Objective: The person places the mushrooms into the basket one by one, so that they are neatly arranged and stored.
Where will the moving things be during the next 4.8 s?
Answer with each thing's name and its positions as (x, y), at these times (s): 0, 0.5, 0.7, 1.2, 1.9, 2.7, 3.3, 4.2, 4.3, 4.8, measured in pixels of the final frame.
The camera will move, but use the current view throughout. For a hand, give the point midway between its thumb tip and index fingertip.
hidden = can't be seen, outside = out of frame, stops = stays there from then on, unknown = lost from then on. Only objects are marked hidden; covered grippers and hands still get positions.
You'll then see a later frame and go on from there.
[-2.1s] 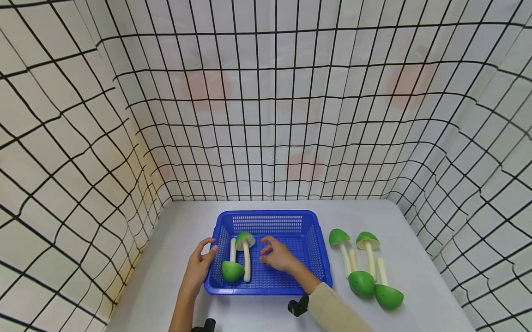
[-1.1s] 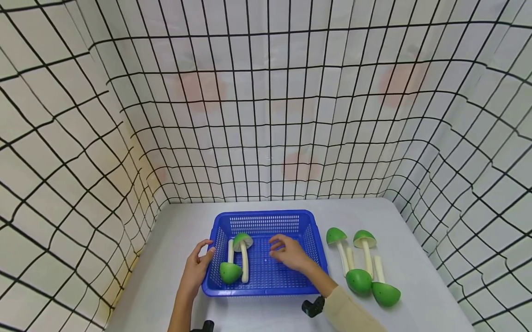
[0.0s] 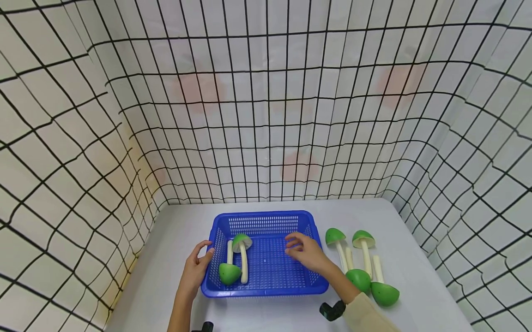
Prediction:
right hand: (289, 245) (300, 241) (305, 240) (320, 237) (343, 237) (364, 243) (373, 249) (379, 262) stops

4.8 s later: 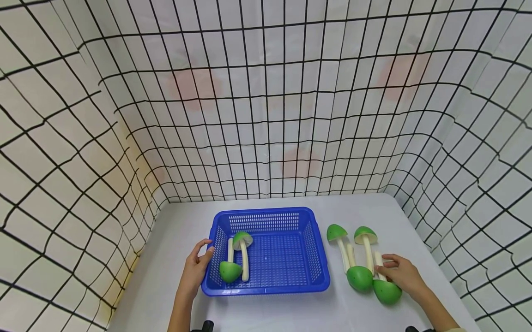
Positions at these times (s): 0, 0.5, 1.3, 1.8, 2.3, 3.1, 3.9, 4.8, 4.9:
green-capped toy mushroom: (384, 281) (387, 280) (382, 266) (372, 258) (360, 253) (339, 244) (323, 241) (306, 244) (303, 243)
right hand: (382, 259) (384, 257) (379, 243) (369, 235) (359, 229) (339, 221) (323, 218) (306, 221) (303, 220)

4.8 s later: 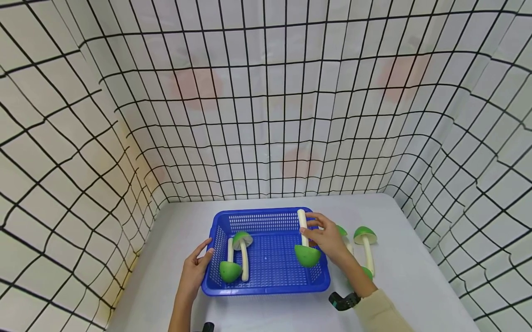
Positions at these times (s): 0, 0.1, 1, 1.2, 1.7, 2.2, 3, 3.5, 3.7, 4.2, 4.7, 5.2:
green-capped toy mushroom: (306, 243) (304, 243) (289, 246) (286, 246) (280, 249) (274, 253) (265, 258) (260, 263) (259, 265) stops
right hand: (306, 221) (303, 220) (290, 223) (287, 224) (282, 229) (274, 233) (266, 240) (262, 245) (261, 247) (259, 252) stops

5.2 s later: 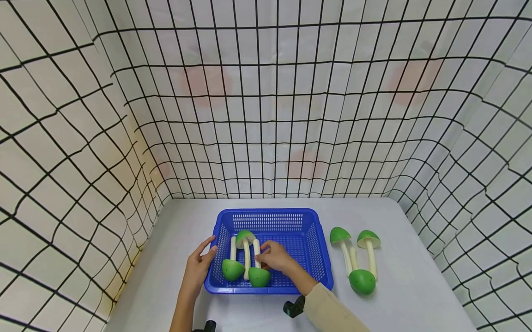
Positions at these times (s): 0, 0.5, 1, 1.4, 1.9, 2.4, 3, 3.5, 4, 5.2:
right hand: (261, 254) (264, 251) (270, 249) (276, 247) (287, 244) (296, 240) (313, 236) (326, 234) (338, 234) (358, 243)

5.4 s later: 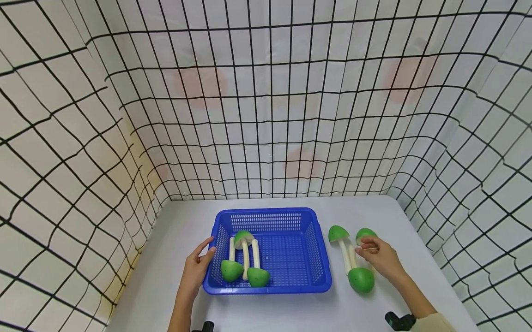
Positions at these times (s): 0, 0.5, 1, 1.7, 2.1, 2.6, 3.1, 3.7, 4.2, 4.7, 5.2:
green-capped toy mushroom: (367, 241) (369, 247) (377, 249) (377, 249) (376, 248) (376, 244) (374, 239) (369, 233) (362, 228) (350, 225) (338, 222)
right hand: (361, 244) (370, 250) (380, 253) (380, 257) (379, 256) (379, 252) (376, 247) (371, 241) (363, 236) (352, 233) (340, 229)

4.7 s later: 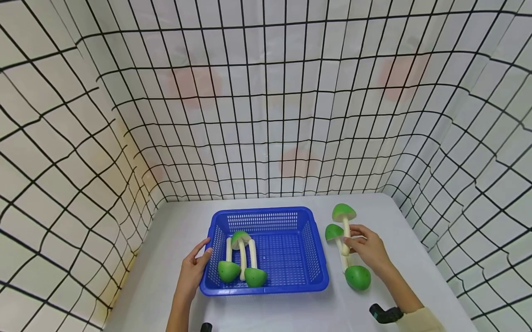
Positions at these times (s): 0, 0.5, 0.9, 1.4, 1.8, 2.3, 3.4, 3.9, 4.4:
green-capped toy mushroom: (346, 223) (334, 221) (325, 222) (317, 222) (308, 223) (299, 228) (286, 234) (282, 238) (275, 239)
right hand: (348, 231) (336, 228) (329, 229) (320, 229) (311, 230) (301, 236) (288, 244) (285, 246) (278, 248)

